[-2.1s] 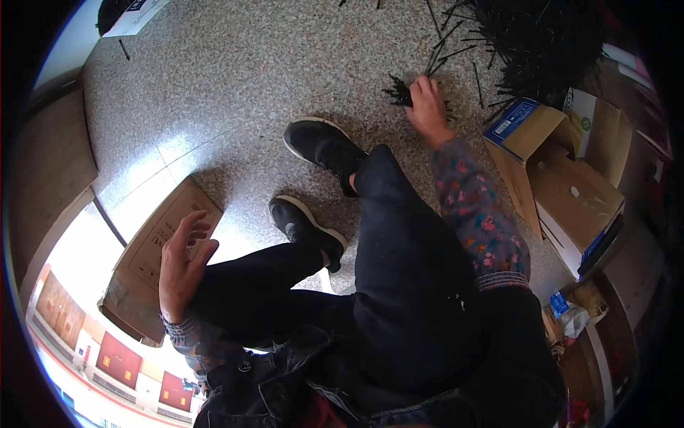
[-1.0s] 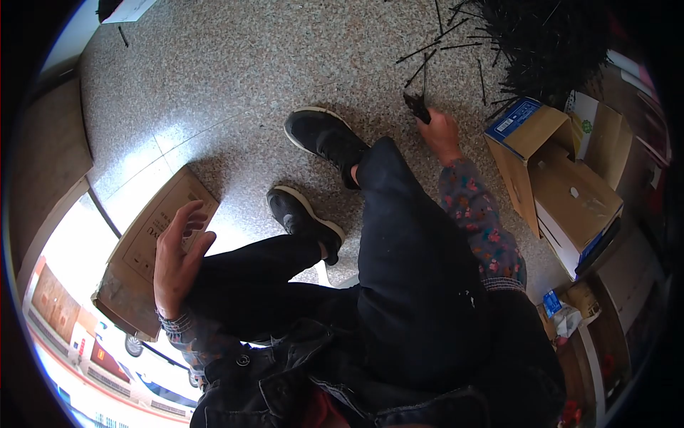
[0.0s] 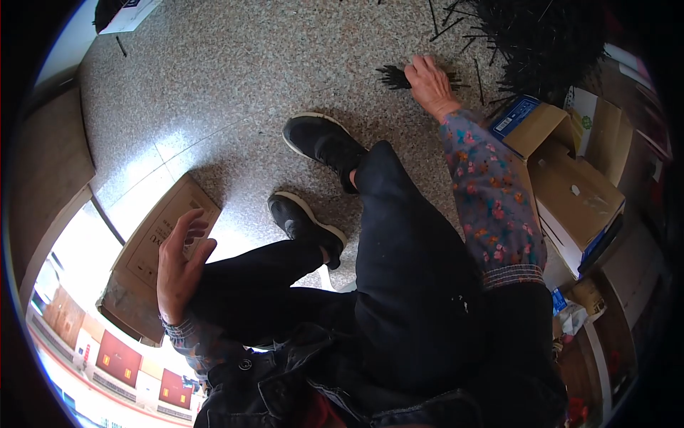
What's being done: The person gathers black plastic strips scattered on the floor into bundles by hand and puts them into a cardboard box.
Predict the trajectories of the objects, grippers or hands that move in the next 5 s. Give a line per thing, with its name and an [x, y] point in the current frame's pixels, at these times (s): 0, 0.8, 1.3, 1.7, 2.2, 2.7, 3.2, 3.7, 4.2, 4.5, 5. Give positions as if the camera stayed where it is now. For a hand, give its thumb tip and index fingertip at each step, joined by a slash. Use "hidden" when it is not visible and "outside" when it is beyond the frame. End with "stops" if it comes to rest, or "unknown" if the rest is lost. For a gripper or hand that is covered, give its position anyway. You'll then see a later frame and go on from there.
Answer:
bundle of black plastic strips: [415, 78] [468, 45] [427, 28] [409, 98] [185, 320] [206, 354] [143, 370] [175, 380] [122, 354] [128, 387] [115, 318]
left hand: [212, 244]/[203, 213] [215, 242]/[205, 212] [214, 241]/[203, 211] [216, 272]/[199, 241] [102, 342]/[93, 295] [151, 404]/[154, 362] [152, 392]/[155, 351] [178, 391]/[210, 388] [115, 388]/[121, 384] [127, 400]/[134, 391] [125, 320]/[127, 315]
right hand: [413, 78]/[405, 64] [458, 47]/[471, 53] [416, 33]/[428, 34] [398, 92]/[392, 98] [209, 333]/[201, 313] [208, 333]/[215, 325] [125, 369]/[131, 368] [149, 380]/[154, 361] [93, 358]/[107, 313] [89, 339]/[114, 309] [106, 418]/[113, 391]

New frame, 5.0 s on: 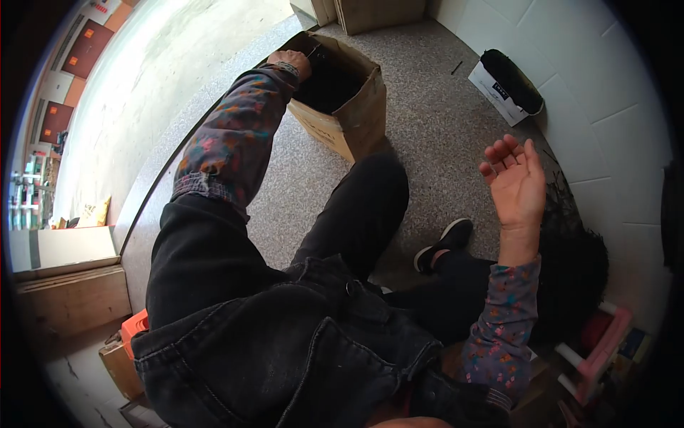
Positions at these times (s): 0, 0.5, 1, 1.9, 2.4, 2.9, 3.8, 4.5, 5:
left hand: [303, 64]/[297, 66] [295, 89]/[293, 87] [303, 59]/[300, 56] [461, 170]/[463, 163] [454, 169]/[455, 162] [454, 170]/[455, 164] [455, 177]/[454, 170] [464, 193]/[470, 185] unknown
right hand: [530, 144]/[508, 141] [546, 155]/[530, 161] [562, 178]/[548, 183] [496, 401]/[492, 416] [497, 401]/[496, 414] [495, 401]/[491, 414] [477, 336]/[497, 329] [520, 249]/[527, 229] [541, 218]/[547, 203]

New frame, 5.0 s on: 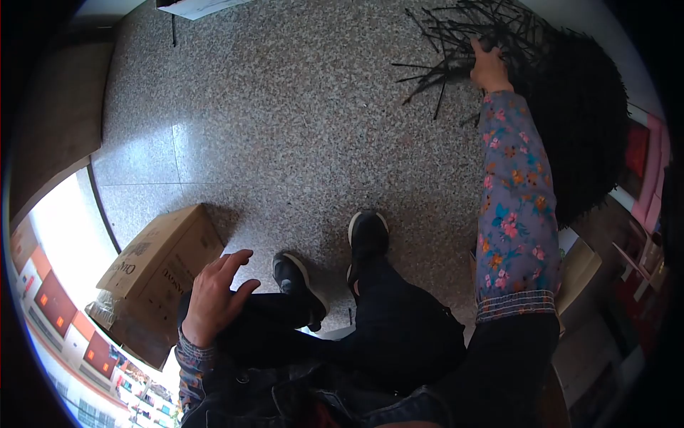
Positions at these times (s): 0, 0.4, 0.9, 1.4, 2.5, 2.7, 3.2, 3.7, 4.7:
bundle of black plastic strips: hidden hidden hidden [428, 192] [402, 150] [383, 138] [417, 146] [447, 133] [425, 116]
right hand: [483, 73]/[477, 40] [409, 129]/[410, 125] [406, 173]/[412, 179] [426, 176]/[425, 184] [404, 155]/[399, 144] [398, 142]/[389, 133] [420, 159]/[423, 150] [444, 122]/[441, 126] [414, 138]/[430, 110]

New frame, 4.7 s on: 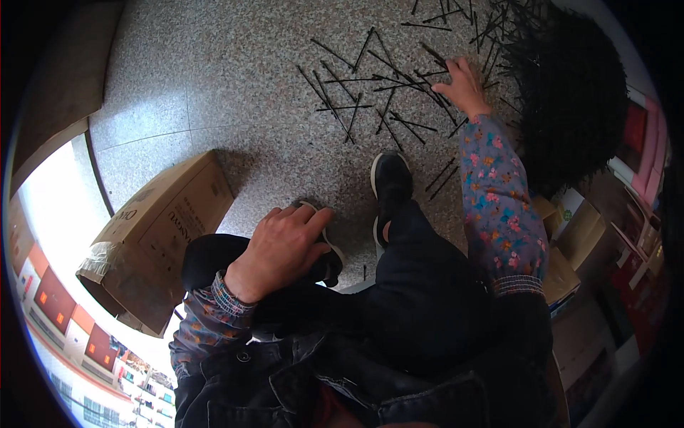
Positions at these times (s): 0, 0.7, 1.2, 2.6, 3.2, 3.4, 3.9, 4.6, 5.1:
bundle of black plastic strips: [447, 64] [432, 81] [482, 135] [429, 180] [451, 166] [411, 136] [451, 137] [412, 128] [430, 105]
right hand: [436, 83]/[450, 61] [436, 89]/[440, 85] [482, 141]/[486, 139] [434, 185]/[436, 174] [437, 165]/[441, 167] [405, 138]/[416, 132] [432, 145]/[436, 146] [414, 131]/[417, 121] [420, 114]/[426, 117]

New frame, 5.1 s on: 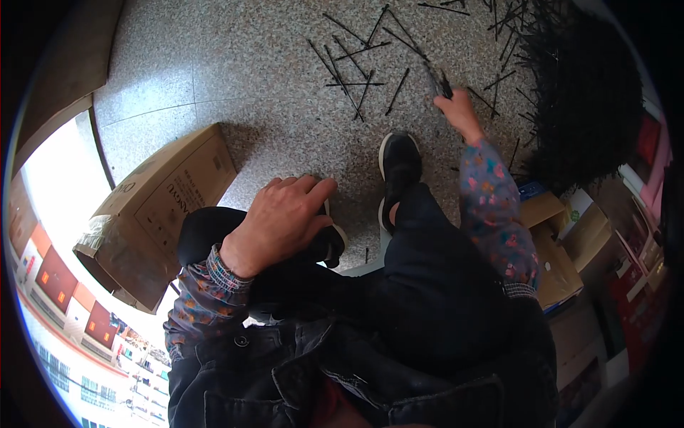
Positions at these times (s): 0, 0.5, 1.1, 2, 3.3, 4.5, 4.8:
bundle of black plastic strips: [445, 88] [490, 156] [471, 151] [491, 96] [494, 116] [452, 110] [432, 96]
right hand: [433, 96]/[440, 100] [487, 165]/[489, 169] [465, 155]/[469, 149] [493, 102]/[496, 90] [486, 109]/[481, 120] [455, 114]/[456, 89] [437, 101]/[428, 76]

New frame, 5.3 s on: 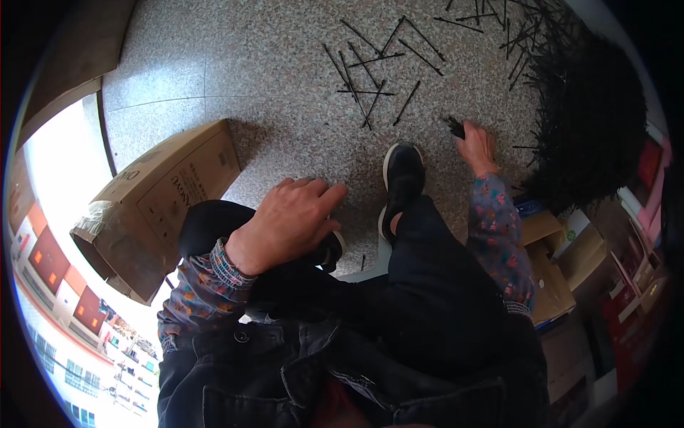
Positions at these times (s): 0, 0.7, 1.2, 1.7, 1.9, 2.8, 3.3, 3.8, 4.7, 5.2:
bundle of black plastic strips: [457, 129] [433, 70] [435, 67] [398, 25] [379, 52] [358, 77] [454, 78] [494, 92] [439, 84] [433, 128]
left hand: [329, 224]/[340, 191] [328, 224]/[338, 191] [325, 227]/[329, 197] [318, 235]/[318, 209] [316, 235]/[316, 211] [315, 236]/[320, 204] [320, 236]/[320, 207] [322, 235]/[334, 199] [328, 229]/[339, 195] [325, 229]/[335, 196]
right hand: [457, 137]/[464, 130] [427, 79]/[435, 61] [430, 75]/[434, 65] [386, 39]/[392, 28] [375, 58]/[366, 42] [351, 82]/[344, 68] [448, 67]/[441, 67] [475, 84]/[479, 93] [430, 91]/[437, 87] [433, 132]/[427, 120]

